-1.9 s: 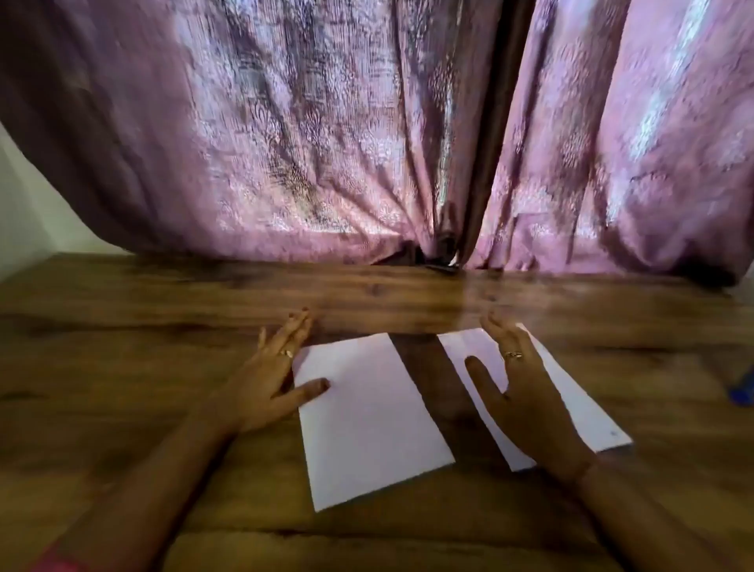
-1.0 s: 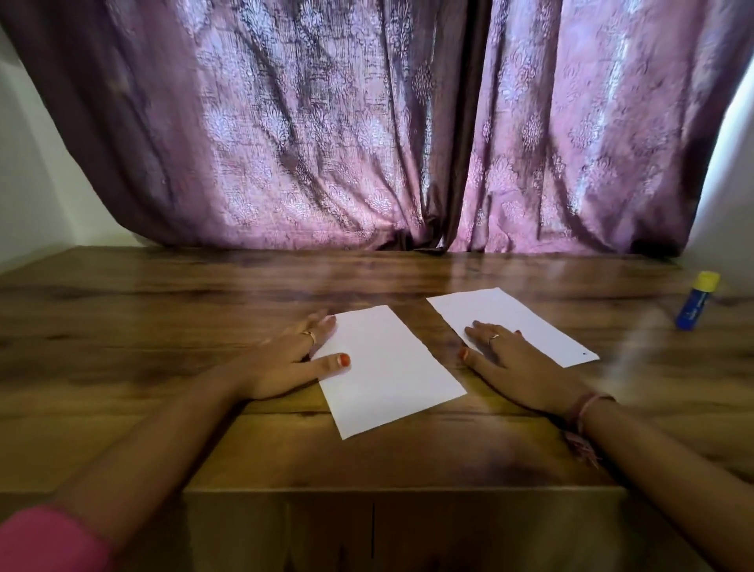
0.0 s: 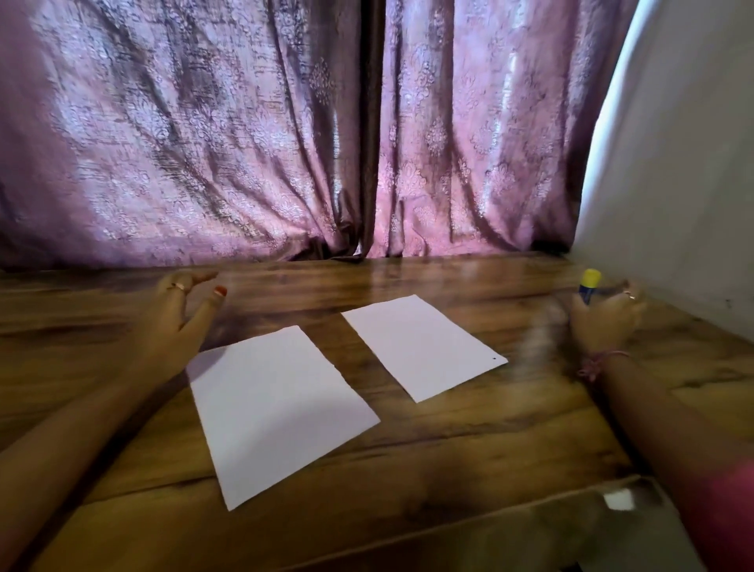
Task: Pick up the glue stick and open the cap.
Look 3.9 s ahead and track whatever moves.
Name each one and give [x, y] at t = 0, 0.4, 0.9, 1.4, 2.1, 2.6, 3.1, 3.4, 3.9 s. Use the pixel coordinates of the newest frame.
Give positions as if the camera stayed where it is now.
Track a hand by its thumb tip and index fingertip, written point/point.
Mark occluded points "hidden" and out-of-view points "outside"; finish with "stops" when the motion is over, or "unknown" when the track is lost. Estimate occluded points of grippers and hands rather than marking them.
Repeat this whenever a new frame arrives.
blue glue stick: [587, 295] [587, 298] [580, 298] [456, 291] [302, 302] [289, 313] [280, 290] [285, 291] [288, 285]
yellow glue stick cap: [591, 278] [600, 279] [594, 280] [466, 254] [288, 269] [245, 270] hidden hidden hidden
left hand: [219, 289]/[215, 275] [371, 253]/[365, 240] [454, 261]/[439, 248] [399, 263]/[406, 248] [292, 260]/[300, 249] [252, 255]/[267, 249] [289, 271]/[301, 275] [290, 286]/[308, 278] [301, 285]/[311, 272]
right hand: [575, 294]/[617, 295] [562, 297]/[609, 286] [564, 302]/[567, 301] [451, 287]/[430, 288] [300, 302]/[285, 303] [284, 322]/[281, 305] [297, 311]/[281, 297] [305, 318]/[278, 325] [298, 314]/[284, 317]

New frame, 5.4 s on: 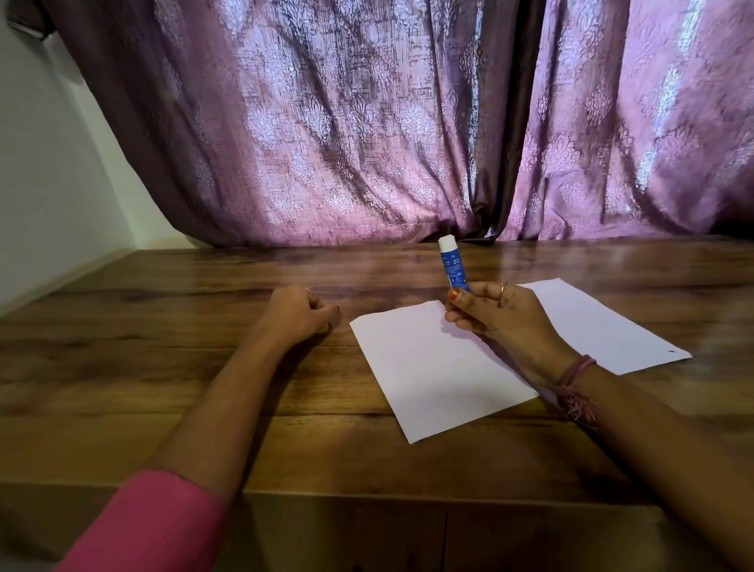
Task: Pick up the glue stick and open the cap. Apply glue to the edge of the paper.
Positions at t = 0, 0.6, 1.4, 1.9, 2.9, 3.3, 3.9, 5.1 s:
blue glue stick: [455, 269] [455, 266] [449, 277] [438, 269] [441, 260] [442, 266] [438, 262] [514, 259]
left hand: [335, 305]/[323, 327] [459, 279]/[480, 275] [455, 283]/[467, 270] [456, 273]/[454, 264] [447, 262]/[455, 255] [448, 265]/[459, 255] [444, 263]/[452, 253] [453, 356]/[425, 316]
right hand: [457, 294]/[448, 291] [461, 291]/[440, 298] [447, 313]/[437, 318] [439, 299]/[435, 304] [448, 285]/[434, 291] [454, 292]/[426, 305] [448, 291]/[430, 298] [524, 252]/[508, 257]

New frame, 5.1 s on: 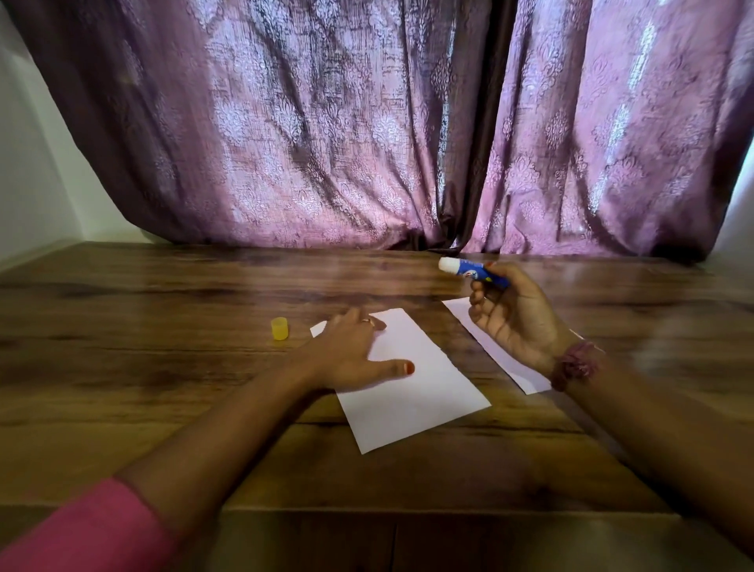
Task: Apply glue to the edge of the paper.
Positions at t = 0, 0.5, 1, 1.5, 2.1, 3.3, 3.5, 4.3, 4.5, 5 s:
blue glue stick: [474, 271] [470, 293] [459, 292] [458, 298] [457, 300] [455, 309] [454, 305] [454, 298] [453, 300] [455, 308]
white paper sheet: [396, 377] [388, 373] stops
left hand: [411, 364]/[387, 324] [393, 392]/[398, 335] [387, 389]/[402, 336] stops
right hand: [483, 265]/[468, 269] [478, 286]/[465, 287] [449, 296]/[453, 300] [447, 302]/[445, 307] [446, 304]/[445, 310] [447, 315]/[449, 317] [447, 312]/[449, 315] [444, 304]/[446, 310] [444, 307]/[446, 313] [445, 316]/[448, 321]

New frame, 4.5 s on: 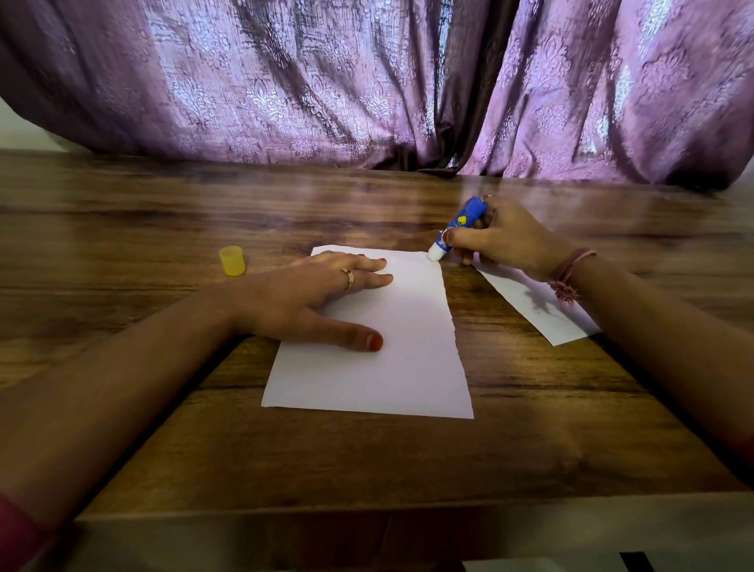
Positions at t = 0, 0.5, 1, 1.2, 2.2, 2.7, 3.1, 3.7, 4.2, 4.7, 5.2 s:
blue glue stick: [457, 228] [459, 237] [457, 244] [457, 250] [457, 269] [456, 279] [453, 282] [453, 298] [455, 309] [459, 319] [462, 330]
right hand: [445, 236]/[447, 244] [446, 247]/[450, 253] [446, 252]/[446, 260] [446, 258]/[447, 266] [446, 276]/[452, 280] [445, 288]/[452, 291] [441, 291]/[449, 296] [441, 310]/[448, 309] [443, 322]/[449, 319] [445, 329]/[452, 327] [451, 337]/[452, 338]

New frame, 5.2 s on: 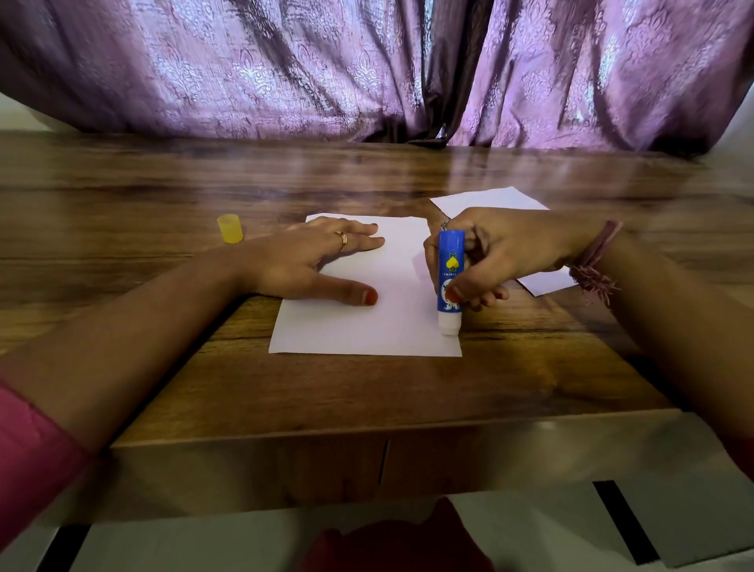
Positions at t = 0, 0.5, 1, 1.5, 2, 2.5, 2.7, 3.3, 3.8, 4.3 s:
blue glue stick: [450, 281] [450, 286] [453, 290] [498, 228] [552, 242] [528, 241] [529, 242] [527, 241] [514, 252] [508, 260]
white paper sheet: [366, 278] [367, 278] [368, 277] [375, 267] stops
left hand: [369, 294]/[385, 238] [370, 294]/[385, 237] [368, 294]/[385, 236] [378, 275]/[373, 231] [382, 285]/[370, 227] stops
right hand: [439, 286]/[441, 289] [439, 291]/[439, 293] [444, 296]/[445, 298] [483, 236]/[486, 244] [531, 241]/[525, 245] [507, 243]/[507, 256] [509, 245]/[508, 258] [508, 246]/[509, 257] [497, 257]/[500, 267] [487, 266]/[495, 274]

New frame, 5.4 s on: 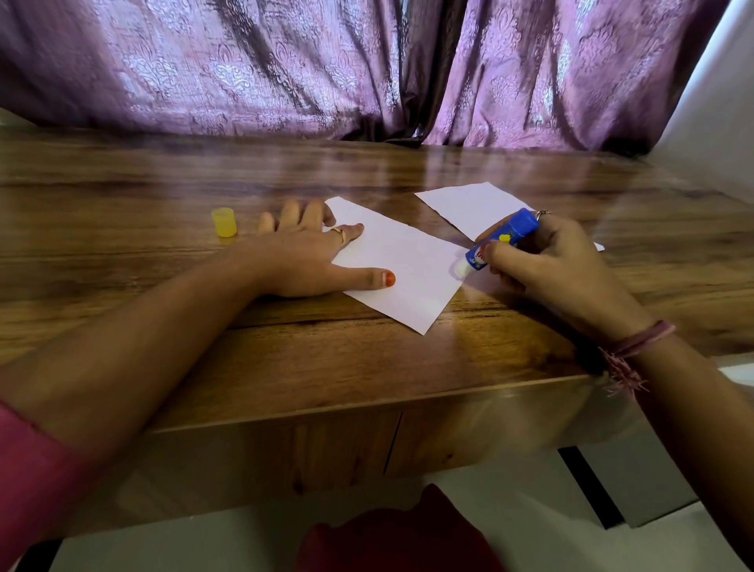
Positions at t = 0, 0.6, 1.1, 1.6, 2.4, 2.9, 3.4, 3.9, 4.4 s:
blue glue stick: [497, 243] [485, 254] [473, 266] [463, 278] [516, 224] [525, 231] [541, 232] [515, 226] [464, 193]
white paper sheet: [378, 256] [378, 256] [378, 256] [377, 256] [375, 250] [361, 259] [359, 271] [351, 287] [354, 287]
left hand: [386, 274]/[363, 221] [387, 275]/[364, 222] [387, 275]/[364, 222] [386, 275]/[364, 223] [361, 253]/[358, 225] [384, 270]/[342, 245] [377, 289]/[405, 262] [392, 283]/[399, 265] [396, 290]/[402, 263]
right hand: [482, 246]/[478, 252] [468, 259]/[464, 259] [456, 275]/[451, 275] [445, 289]/[440, 292] [500, 221]/[492, 228] [510, 228]/[505, 227] [529, 235]/[524, 230] [502, 227]/[494, 236] [455, 196]/[456, 203]

